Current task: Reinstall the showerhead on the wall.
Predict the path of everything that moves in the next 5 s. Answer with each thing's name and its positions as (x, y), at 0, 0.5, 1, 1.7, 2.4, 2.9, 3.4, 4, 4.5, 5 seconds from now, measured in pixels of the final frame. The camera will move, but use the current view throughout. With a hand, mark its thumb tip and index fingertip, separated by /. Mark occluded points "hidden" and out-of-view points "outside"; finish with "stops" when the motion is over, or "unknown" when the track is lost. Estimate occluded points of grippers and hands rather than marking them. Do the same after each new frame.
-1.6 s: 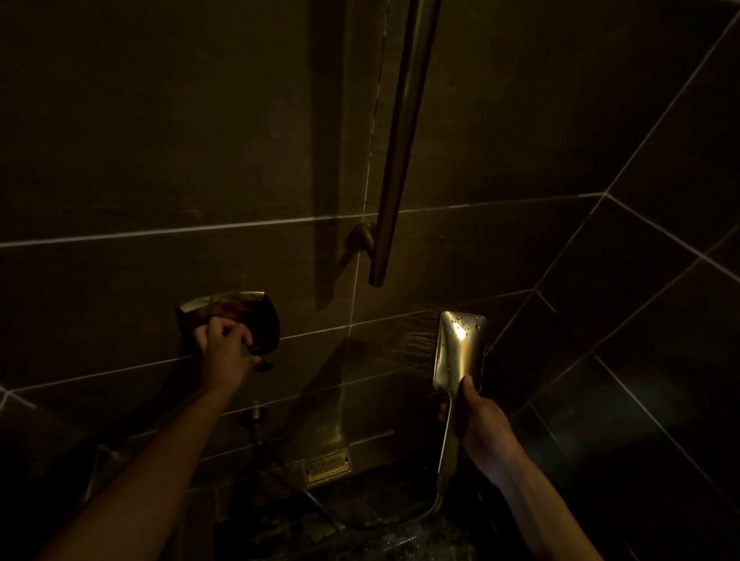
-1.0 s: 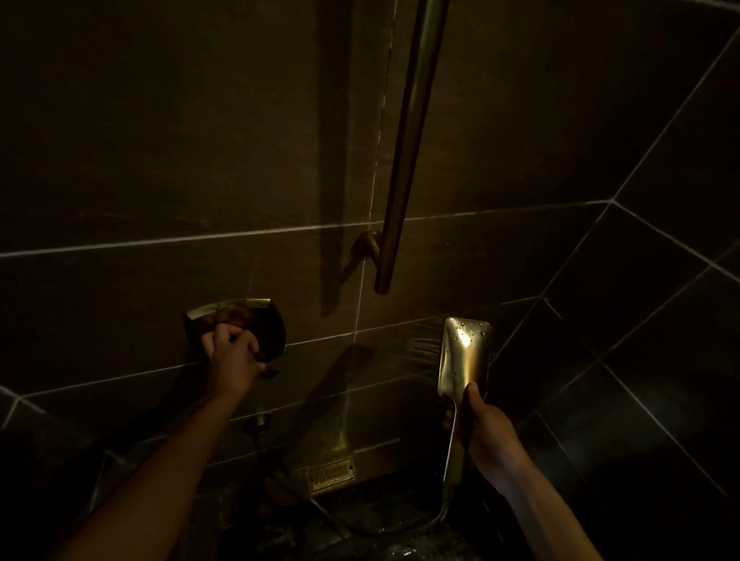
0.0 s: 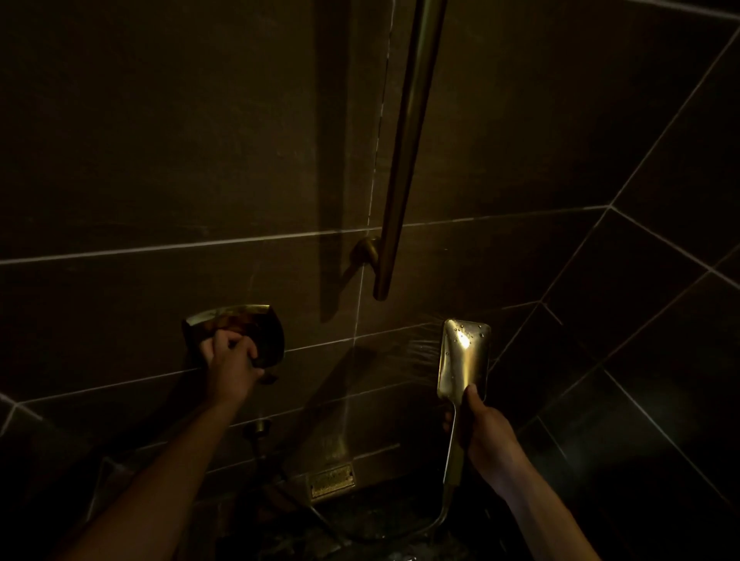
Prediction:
metal handheld showerhead: (462, 378) (460, 378) (457, 376) (462, 366) (459, 344) (483, 246) (589, 50) outside hidden hidden
metal shower faucet handle: (234, 346) (233, 345) (233, 345) (237, 348) (240, 360) (245, 373) hidden hidden hidden hidden
left hand: (259, 378)/(254, 359) (260, 378)/(255, 360) (260, 381)/(253, 361) (260, 377)/(253, 362) (245, 363)/(251, 356) (214, 102)/(186, 36) (258, 48)/outside (257, 55)/outside (260, 60)/outside (258, 65)/outside
right hand: (469, 391)/(450, 404) (465, 389)/(448, 403) (461, 385)/(443, 399) (464, 380)/(447, 392) (451, 388)/(451, 377) (484, 285)/(468, 278) (573, 106)/(562, 73) outside outside unknown

